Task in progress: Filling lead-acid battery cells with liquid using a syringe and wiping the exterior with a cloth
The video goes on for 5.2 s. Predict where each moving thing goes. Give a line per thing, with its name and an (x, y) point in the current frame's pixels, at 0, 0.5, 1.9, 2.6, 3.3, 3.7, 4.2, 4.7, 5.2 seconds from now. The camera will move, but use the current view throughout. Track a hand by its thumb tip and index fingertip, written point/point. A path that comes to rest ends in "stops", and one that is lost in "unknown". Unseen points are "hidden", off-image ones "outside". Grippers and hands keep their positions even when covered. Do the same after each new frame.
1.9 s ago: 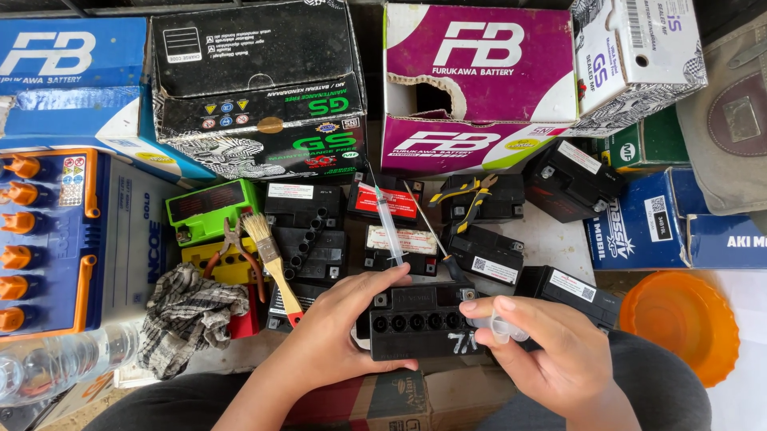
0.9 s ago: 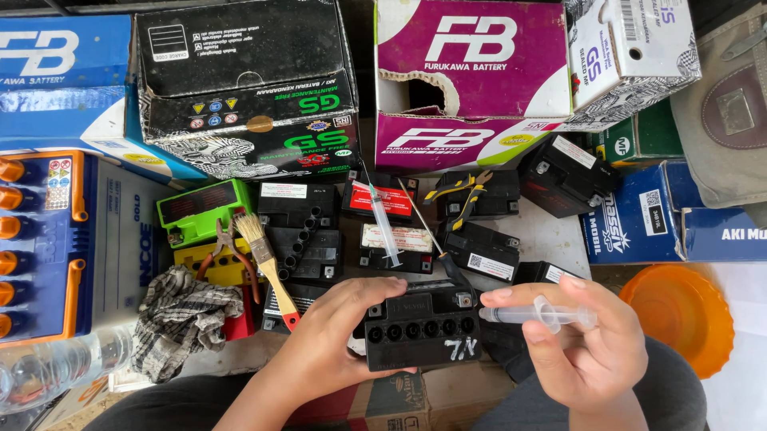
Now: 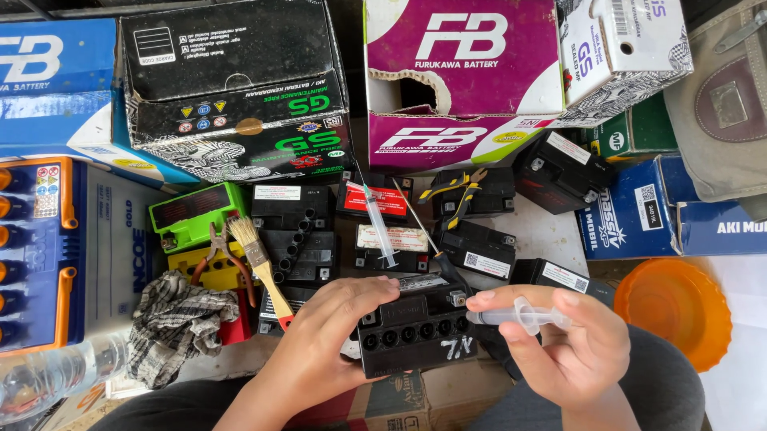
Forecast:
clear plastic syringe without needle: (515, 316) (502, 316) (396, 331) (386, 331) (418, 327) (487, 292) stops
right hand: (510, 328)/(560, 297) (503, 326)/(543, 293) (397, 343)/(399, 324) (387, 347)/(387, 330) (427, 340)/(427, 313) (520, 301)/(545, 273) (518, 299)/(540, 271) stops

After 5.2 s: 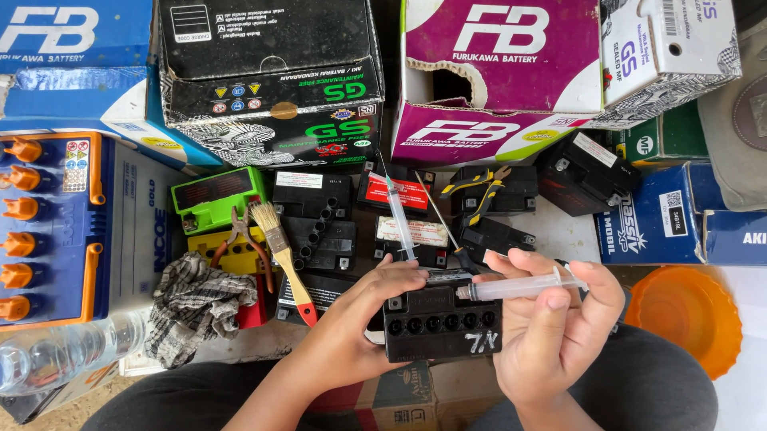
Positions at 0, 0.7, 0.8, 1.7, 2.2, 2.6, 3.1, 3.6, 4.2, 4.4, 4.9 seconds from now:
clear plastic syringe without needle: (519, 287) (505, 281) (502, 284) (755, 349) (747, 364) (714, 341) (707, 335) (699, 331) (704, 335) (699, 337) (717, 343)
left hand: (426, 355)/(423, 285) (431, 356)/(425, 271) (430, 357)/(422, 266) unknown
right hand: (558, 295)/(578, 265) (532, 290)/(561, 269) (526, 297)/(553, 272) (736, 358)/(751, 356) (722, 367)/(734, 359) (697, 342)/(708, 336) (690, 339)/(702, 333) (688, 341)/(694, 338) (687, 338)/(695, 339) (685, 336)/(694, 337) (697, 339)/(706, 335)

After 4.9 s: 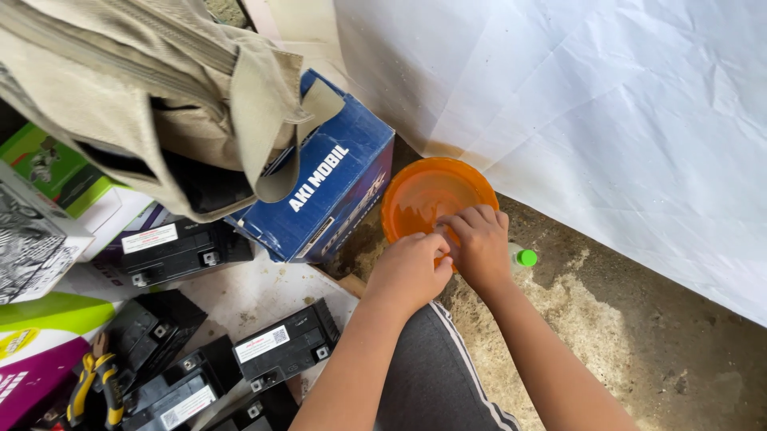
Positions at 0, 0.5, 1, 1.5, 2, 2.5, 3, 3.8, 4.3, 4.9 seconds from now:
clear plastic syringe without needle: (440, 235) (398, 303) outside outside outside outside outside outside outside outside
left hand: (449, 263)/(445, 252) (352, 351)/(348, 311) outside outside outside outside outside outside outside outside
right hand: (443, 230)/(442, 223) (383, 296)/(377, 285) outside outside outside outside outside outside outside outside

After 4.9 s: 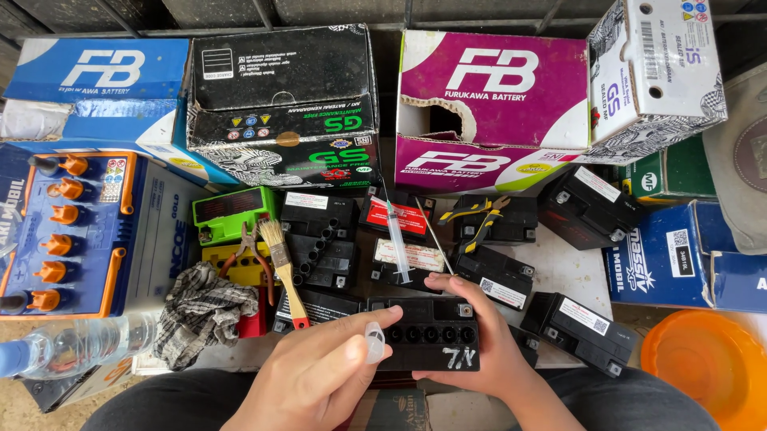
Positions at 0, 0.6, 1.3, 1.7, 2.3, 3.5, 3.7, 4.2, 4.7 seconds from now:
clear plastic syringe without needle: (374, 341) (371, 337) (372, 337) (370, 335) (370, 333) (349, 335) (354, 335) (360, 332) (363, 335)
left hand: (375, 356)/(362, 333) (370, 352)/(370, 329) (377, 364)/(383, 341) (374, 358)/(376, 343) (371, 352)/(376, 336) (353, 345)/(327, 320) (357, 347)/(342, 325) (366, 355)/(363, 338) (370, 356)/(368, 344)

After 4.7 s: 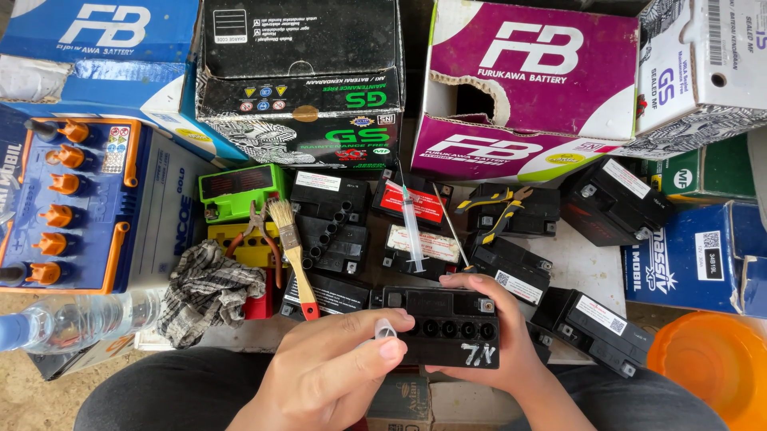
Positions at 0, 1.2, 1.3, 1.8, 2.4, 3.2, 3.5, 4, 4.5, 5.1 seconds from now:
clear plastic syringe without needle: (385, 332) (388, 337) (388, 337) (371, 334) (356, 318) (361, 326) (371, 329) (400, 324) (419, 322) (446, 336)
left hand: (389, 353)/(392, 344) (395, 355)/(406, 345) (395, 357)/(404, 346) (374, 343)/(354, 322) (360, 334)/(332, 298) (366, 342)/(341, 311) (373, 342)/(352, 318) (395, 339)/(392, 316) (414, 344)/(421, 326) (438, 356)/(445, 343)
right hand: (432, 371)/(471, 280) (432, 371)/(471, 280) (431, 371)/(470, 279) (433, 370)/(470, 281) (432, 374)/(471, 290) (441, 373)/(478, 303) (435, 374)/(478, 295) (431, 371)/(477, 287) stops

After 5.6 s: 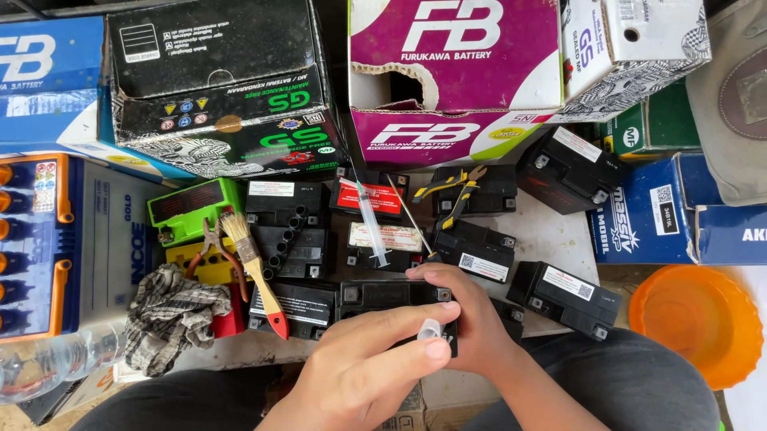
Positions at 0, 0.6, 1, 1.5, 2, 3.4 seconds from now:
clear plastic syringe without needle: (430, 332) (392, 335) (394, 327) (467, 372) outside (711, 351)
left hand: (423, 353)/(443, 342) (394, 355)/(381, 346) (391, 356)/(388, 345) (481, 408)/(474, 351) outside (755, 390)/outside
right hand: (412, 332)/(426, 278) (411, 350)/(430, 292) (404, 358)/(428, 283) (505, 387)/(605, 330) (750, 421)/(734, 390) (695, 356)/(699, 340)

